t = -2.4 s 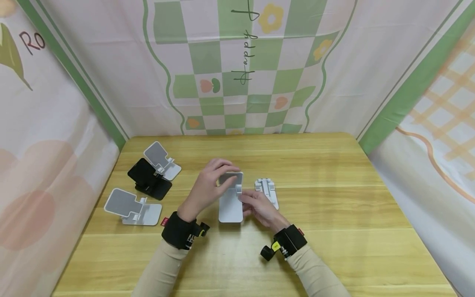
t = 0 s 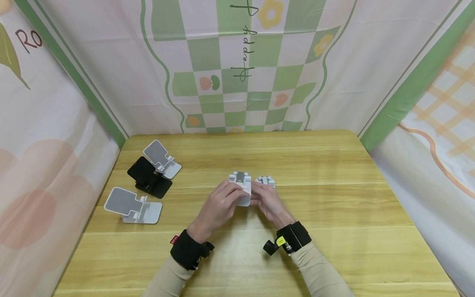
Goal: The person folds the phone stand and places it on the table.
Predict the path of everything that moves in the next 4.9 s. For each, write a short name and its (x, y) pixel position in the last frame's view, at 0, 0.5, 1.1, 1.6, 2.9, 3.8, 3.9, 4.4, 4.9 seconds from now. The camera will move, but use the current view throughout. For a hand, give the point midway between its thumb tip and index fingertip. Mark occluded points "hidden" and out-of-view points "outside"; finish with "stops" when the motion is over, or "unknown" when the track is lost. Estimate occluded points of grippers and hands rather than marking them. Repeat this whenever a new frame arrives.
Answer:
white folding phone stand: (240, 189) (241, 189) (239, 190) (238, 191) (240, 190) (239, 191) (239, 191) (246, 193) (268, 191)
left hand: (250, 198) (252, 197) (235, 181) (239, 184) (240, 183) (240, 185) (240, 185) (235, 184) (215, 182)
right hand: (256, 184) (255, 184) (256, 186) (254, 186) (256, 184) (253, 187) (253, 187) (261, 187) (283, 185)

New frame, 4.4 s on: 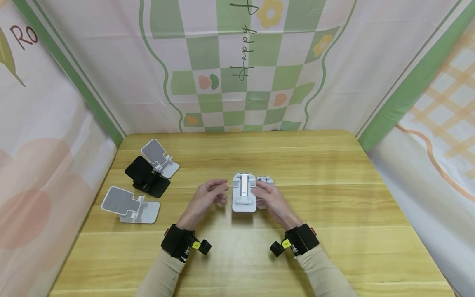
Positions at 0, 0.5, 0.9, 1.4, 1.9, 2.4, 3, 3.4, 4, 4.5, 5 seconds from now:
white folding phone stand: (244, 193) (266, 191) (282, 191) (290, 193) stops
left hand: (233, 184) (213, 182) (194, 181) (177, 182) (161, 182) (156, 183) (154, 185) (149, 184) (123, 187) (111, 190) (109, 190)
right hand: (260, 187) (281, 185) (299, 184) (303, 185) (302, 182) (302, 183) (305, 186) stops

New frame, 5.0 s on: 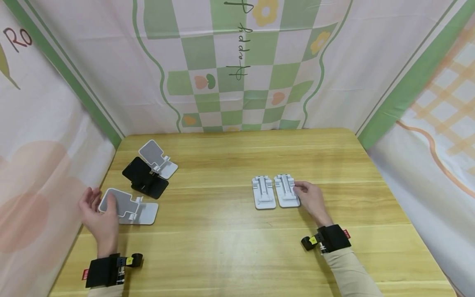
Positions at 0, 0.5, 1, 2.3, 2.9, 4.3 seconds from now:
white folding phone stand: (129, 207) (129, 207) (129, 208) (143, 199) (181, 195) (222, 203)
left hand: (106, 192) (123, 197) (123, 198) (136, 191) (179, 185) (228, 190)
right hand: (303, 186) (303, 186) (304, 185) (283, 174) (262, 179) (238, 193)

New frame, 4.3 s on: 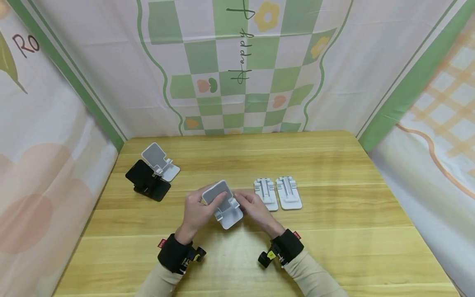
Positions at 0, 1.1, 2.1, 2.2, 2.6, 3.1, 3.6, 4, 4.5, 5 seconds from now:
right hand: (240, 195) (241, 204) (246, 203) (246, 203) (245, 203) (244, 204) (243, 204) stops

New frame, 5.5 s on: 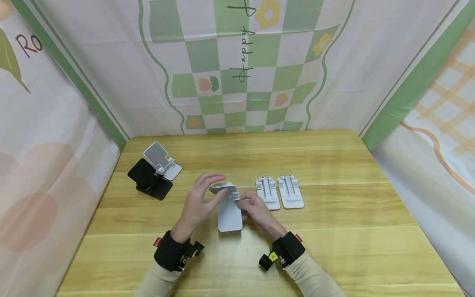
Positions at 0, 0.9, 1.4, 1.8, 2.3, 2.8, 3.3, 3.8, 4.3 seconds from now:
white folding phone stand: (229, 207) (230, 208) (232, 205) (233, 203) (235, 201) (236, 200) (235, 200) stops
left hand: (234, 186) (235, 190) (240, 196) (241, 200) (243, 206) (244, 209) (245, 213) (245, 213) (227, 190)
right hand: (244, 204) (243, 203) (247, 200) (248, 199) stops

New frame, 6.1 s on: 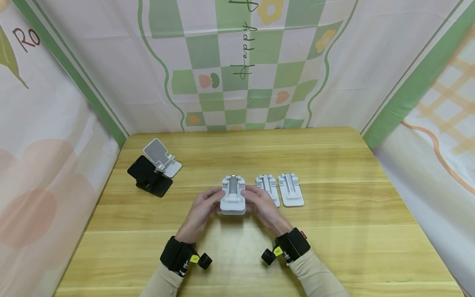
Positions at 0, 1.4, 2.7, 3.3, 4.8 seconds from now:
white folding phone stand: (233, 196) (233, 196) (272, 186) (303, 184) (313, 188)
left hand: (231, 191) (231, 194) (220, 191) (195, 185) (179, 187)
right hand: (249, 191) (248, 193) (289, 181) (322, 179) (329, 181)

